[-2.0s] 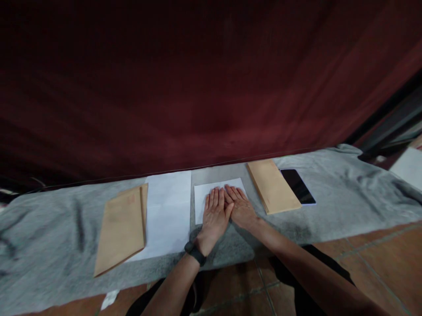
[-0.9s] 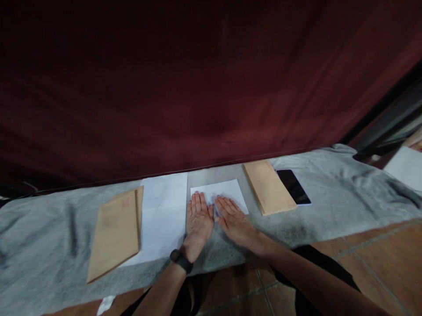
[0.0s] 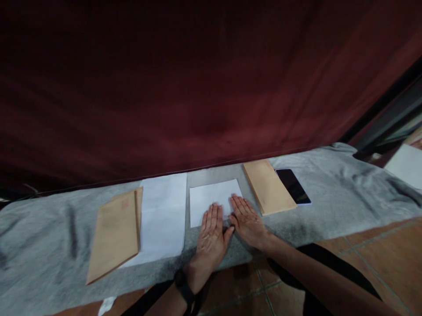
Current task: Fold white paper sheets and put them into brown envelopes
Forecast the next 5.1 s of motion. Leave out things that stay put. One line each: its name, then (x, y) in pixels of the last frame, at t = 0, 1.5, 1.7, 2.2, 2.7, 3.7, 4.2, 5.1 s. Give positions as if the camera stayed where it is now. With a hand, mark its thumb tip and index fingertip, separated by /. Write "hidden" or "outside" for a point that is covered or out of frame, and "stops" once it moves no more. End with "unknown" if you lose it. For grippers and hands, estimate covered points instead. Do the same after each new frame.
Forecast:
left hand: (230, 228)/(222, 208) (220, 197)/(213, 187) (216, 197)/(207, 187) (210, 199)/(197, 190) (208, 200)/(202, 189) (219, 220)/(213, 204) (202, 223)/(209, 211) (216, 225)/(224, 218)
right hand: (231, 216)/(230, 199) (220, 200)/(216, 189) (221, 196)/(221, 185) (230, 195)/(236, 183) (219, 204)/(217, 192) (230, 199)/(234, 185) (231, 198)/(234, 185) (238, 197)/(226, 196)

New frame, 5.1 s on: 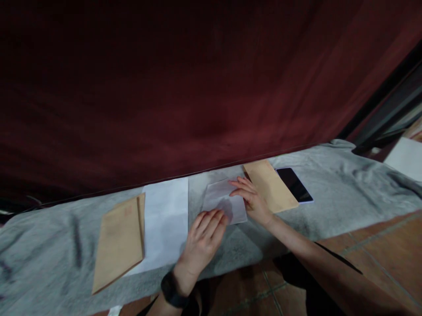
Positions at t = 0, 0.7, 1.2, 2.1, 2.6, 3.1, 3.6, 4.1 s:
folded white paper sheet: (223, 203) (222, 203) (225, 215) stops
left hand: (219, 227)/(227, 220) (206, 212)/(207, 211) (203, 213)/(202, 210) (232, 227)/(223, 206) (218, 224)/(207, 208) (218, 218)/(212, 202) (217, 211)/(213, 197) (209, 211)/(200, 200)
right hand: (240, 198)/(229, 198) (245, 198)/(242, 196) (246, 196)/(243, 184) (231, 225)/(223, 209) (240, 219)/(240, 200) (238, 214)/(236, 197) (225, 208)/(226, 193) (236, 204)/(240, 188)

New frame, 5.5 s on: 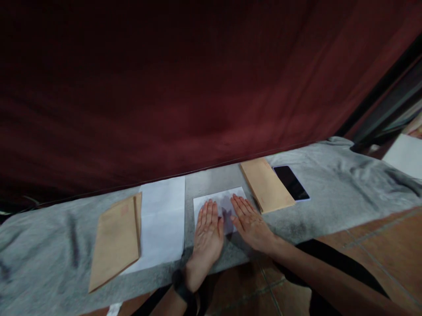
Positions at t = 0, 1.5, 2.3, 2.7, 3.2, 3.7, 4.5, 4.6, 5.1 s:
left hand: (219, 221)/(215, 204) (214, 213)/(211, 197) (209, 212)/(201, 199) (214, 217)/(209, 200) (217, 228)/(213, 210) (210, 232)/(206, 213) (216, 247)/(206, 228) (214, 243)/(208, 223) (221, 225)/(222, 207)
right hand: (233, 219)/(231, 201) (228, 208)/(228, 193) (229, 205)/(234, 189) (229, 213)/(229, 195) (233, 224)/(232, 206) (241, 232)/(237, 212) (241, 244)/(248, 219) (242, 237)/(246, 216) (225, 226)/(222, 209)

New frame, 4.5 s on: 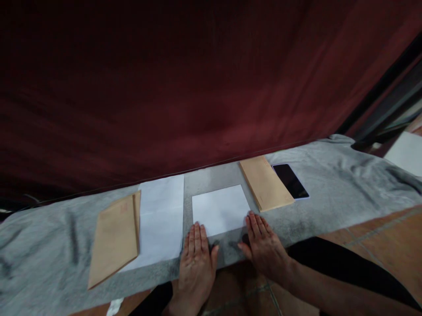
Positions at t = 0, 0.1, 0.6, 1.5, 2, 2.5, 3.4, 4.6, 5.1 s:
folded white paper sheet: (220, 210) (220, 209) (221, 210) (220, 210) (221, 211) (223, 211) (220, 192) (220, 212) (219, 207)
left hand: (213, 245)/(203, 226) (212, 241)/(205, 221) (219, 224)/(219, 205) (216, 206)/(217, 192) (212, 205)/(208, 192) (204, 203)/(200, 193) (216, 207)/(226, 202) (210, 245)/(222, 236) (209, 225)/(209, 226)
right hand: (238, 242)/(245, 218) (239, 235)/(243, 215) (223, 224)/(219, 207) (221, 203)/(218, 192) (226, 199)/(227, 188) (235, 192)/(232, 185) (230, 216)/(221, 215) (240, 237)/(230, 236) (236, 217)/(236, 220)

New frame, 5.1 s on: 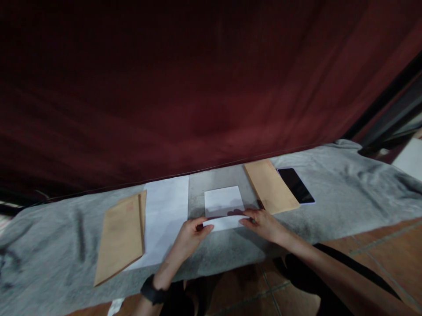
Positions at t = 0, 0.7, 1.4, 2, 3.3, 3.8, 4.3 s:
folded white paper sheet: (224, 209) (224, 208) (223, 207) (214, 190) (227, 209) stops
left hand: (214, 227)/(213, 228) (216, 222)/(214, 223) (214, 215)/(210, 219) (200, 201)/(199, 194) (204, 225)/(202, 211) (225, 236)/(226, 212) (227, 235)/(224, 213)
right hand: (241, 220)/(240, 223) (239, 217)/(240, 222) (238, 211)/(239, 214) (246, 195)/(244, 183) (225, 223)/(218, 209) (230, 229)/(221, 215) (233, 230)/(231, 209)

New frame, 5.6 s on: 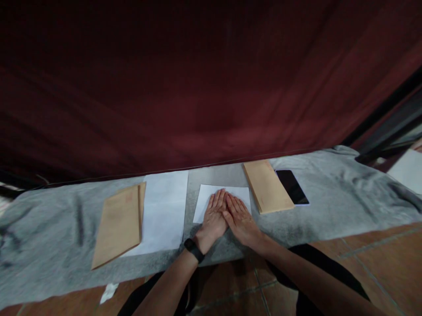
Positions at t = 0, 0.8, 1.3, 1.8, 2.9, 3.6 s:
left hand: (226, 211)/(228, 195) (212, 204)/(207, 190) (206, 208)/(201, 194) (217, 225)/(219, 206) (211, 231)/(205, 212) (226, 233)/(226, 212)
right hand: (225, 214)/(226, 197) (229, 210)/(235, 193) (232, 213)/(238, 195) (225, 228)/(224, 210) (239, 240)/(247, 217) (227, 236)/(227, 214)

